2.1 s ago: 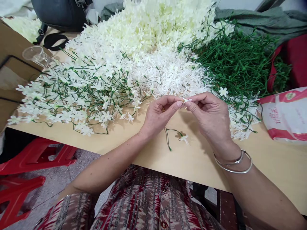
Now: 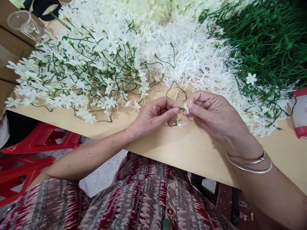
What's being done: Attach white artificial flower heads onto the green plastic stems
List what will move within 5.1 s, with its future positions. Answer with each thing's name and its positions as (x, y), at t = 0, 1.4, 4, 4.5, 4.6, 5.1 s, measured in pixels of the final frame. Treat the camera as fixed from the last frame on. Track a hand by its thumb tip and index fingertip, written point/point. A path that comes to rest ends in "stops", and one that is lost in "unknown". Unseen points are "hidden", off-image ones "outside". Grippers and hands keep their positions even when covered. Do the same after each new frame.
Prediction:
green forked plastic stem: (176, 84) (176, 84) (176, 84) (176, 84) (182, 98) (168, 111)
left hand: (185, 111)/(178, 113) (184, 108)/(176, 114) (175, 93)/(182, 90) (178, 88)/(184, 90) (180, 95)/(185, 95) (177, 100)/(178, 103)
right hand: (185, 106)/(187, 106) (178, 107)/(181, 106) unknown

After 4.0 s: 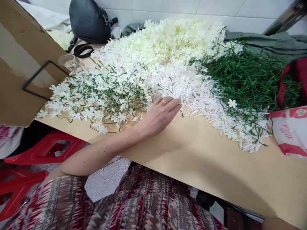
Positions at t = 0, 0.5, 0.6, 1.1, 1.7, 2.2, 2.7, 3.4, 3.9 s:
green forked plastic stem: (181, 112) (181, 112) (182, 115) (170, 125) (174, 129) stops
white flower head: hidden hidden hidden hidden hidden hidden hidden (192, 102) (200, 109)
small white plastic stamen: hidden hidden hidden (185, 122) (194, 111) (190, 110) (189, 109) (202, 106) (202, 109)
left hand: (175, 111)/(181, 110) (177, 108)/(182, 110) (179, 114)/(183, 113) (177, 117)/(178, 119) (183, 104)/(190, 97) (181, 74)/(181, 79) (183, 77)/(184, 78) (192, 97)/(188, 100) (202, 107)/(198, 111)

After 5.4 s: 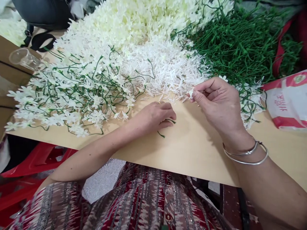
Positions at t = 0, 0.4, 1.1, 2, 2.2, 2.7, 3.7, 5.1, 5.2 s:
green forked plastic stem: (165, 125) (165, 112) (164, 116) (163, 119) (163, 117) (162, 119) (163, 126) (162, 123) (162, 123)
white flower head: (192, 94) (183, 103) (176, 107) (172, 108) (175, 105) (177, 106) (173, 112) stops
small white plastic stamen: hidden hidden hidden hidden hidden hidden (198, 81) (215, 85) (213, 84)
left hand: (172, 123)/(173, 123) (174, 106)/(169, 106) (177, 109)/(171, 103) (175, 108)/(170, 103) (177, 109)/(171, 100) (179, 107)/(171, 110) (169, 111)/(170, 108) (184, 73)/(192, 73) (179, 75)/(186, 76)
right hand: (188, 91)/(193, 94) (180, 100)/(185, 102) (173, 106)/(178, 106) (169, 108)/(174, 109) (172, 105)/(176, 105) (173, 106)/(177, 106) (198, 84)/(196, 80) (215, 86)/(215, 83) (213, 86)/(211, 83)

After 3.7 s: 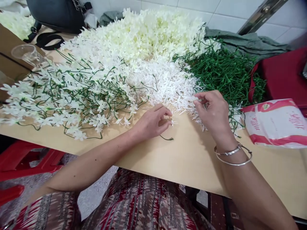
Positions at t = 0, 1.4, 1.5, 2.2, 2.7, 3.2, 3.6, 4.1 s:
green forked plastic stem: (164, 134) (165, 132) (165, 132) (165, 132) (165, 132) (165, 132) (171, 137) (175, 131)
white flower head: (173, 122) (174, 122) (174, 122) (174, 122) (174, 122) (174, 122) (178, 124) (183, 126)
white flower head: hidden (188, 88) (186, 92) (181, 104) (188, 109) (190, 109) (202, 104) (200, 105)
small white plastic stamen: (195, 98) (208, 103) (207, 102) (189, 110) (190, 108) (192, 108) hidden hidden
left hand: (169, 122)/(170, 119) (184, 90)/(191, 91) (180, 92)/(186, 94) (179, 105)/(177, 102) (187, 109)/(184, 110) (191, 109)/(187, 110) (170, 140)/(172, 136) (176, 139)/(171, 138)
right hand: (194, 101)/(193, 97) (209, 104)/(208, 101) (207, 104)/(205, 101) (189, 111)/(192, 113) (188, 111)/(190, 114) (189, 110)/(190, 109) (196, 105)/(198, 107) (195, 107)/(199, 107)

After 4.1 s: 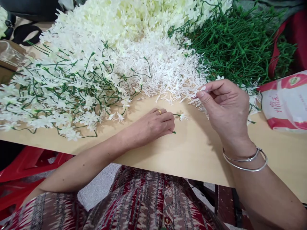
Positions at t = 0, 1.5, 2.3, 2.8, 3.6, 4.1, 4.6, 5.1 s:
green forked plastic stem: (173, 124) (164, 116) (164, 123) (163, 122) (164, 121) (165, 122) hidden hidden
white flower head: (183, 116) (179, 123) (180, 129) (180, 128) (182, 123) (182, 123) hidden hidden
white flower head: (202, 89) (186, 108) (179, 114) (176, 113) (176, 112) (175, 114) hidden hidden
left hand: (176, 132)/(171, 131) (176, 106)/(171, 112) (181, 112)/(173, 118) (179, 112)/(168, 118) (176, 109)/(170, 117) (178, 111)/(169, 119) (110, 84)/(14, 19) (143, 82)/(148, 76)
right hand: (195, 94)/(201, 93) (181, 109)/(183, 109) (175, 115)/(179, 114) (172, 114)/(177, 113) (176, 112)/(175, 107) (172, 114)/(177, 113) (191, 96)/(189, 95) (184, 100)/(184, 97)

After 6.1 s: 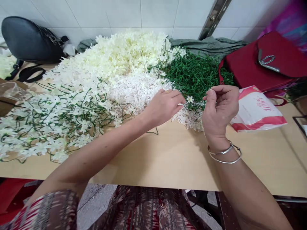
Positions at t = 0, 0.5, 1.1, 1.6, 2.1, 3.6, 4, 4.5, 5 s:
white flower head: (190, 99) (188, 98) (168, 104) (172, 111) (179, 107) (163, 123) (160, 125) (159, 128) (159, 129)
green forked plastic stem: (154, 131) (154, 131) (154, 131) (154, 131) (154, 131) (156, 124) (156, 127) (151, 134) (151, 135)
small white plastic stamen: (209, 91) (203, 91) (175, 108) (175, 109) hidden hidden hidden hidden hidden
left hand: (181, 106)/(183, 105) (183, 98)/(184, 99) (171, 109)/(166, 105) (170, 114)/(173, 111) (148, 115)/(151, 113) (157, 124)/(158, 123) (157, 126)/(157, 126) (156, 129)/(156, 130) (157, 129)/(157, 130)
right hand: (211, 90)/(209, 91) (205, 91)/(204, 93) (174, 108)/(179, 109) (171, 111)/(178, 104) (175, 108)/(180, 109) (161, 123)/(163, 123) (158, 126)/(161, 125) (156, 129)/(161, 130) (156, 130)/(160, 129)

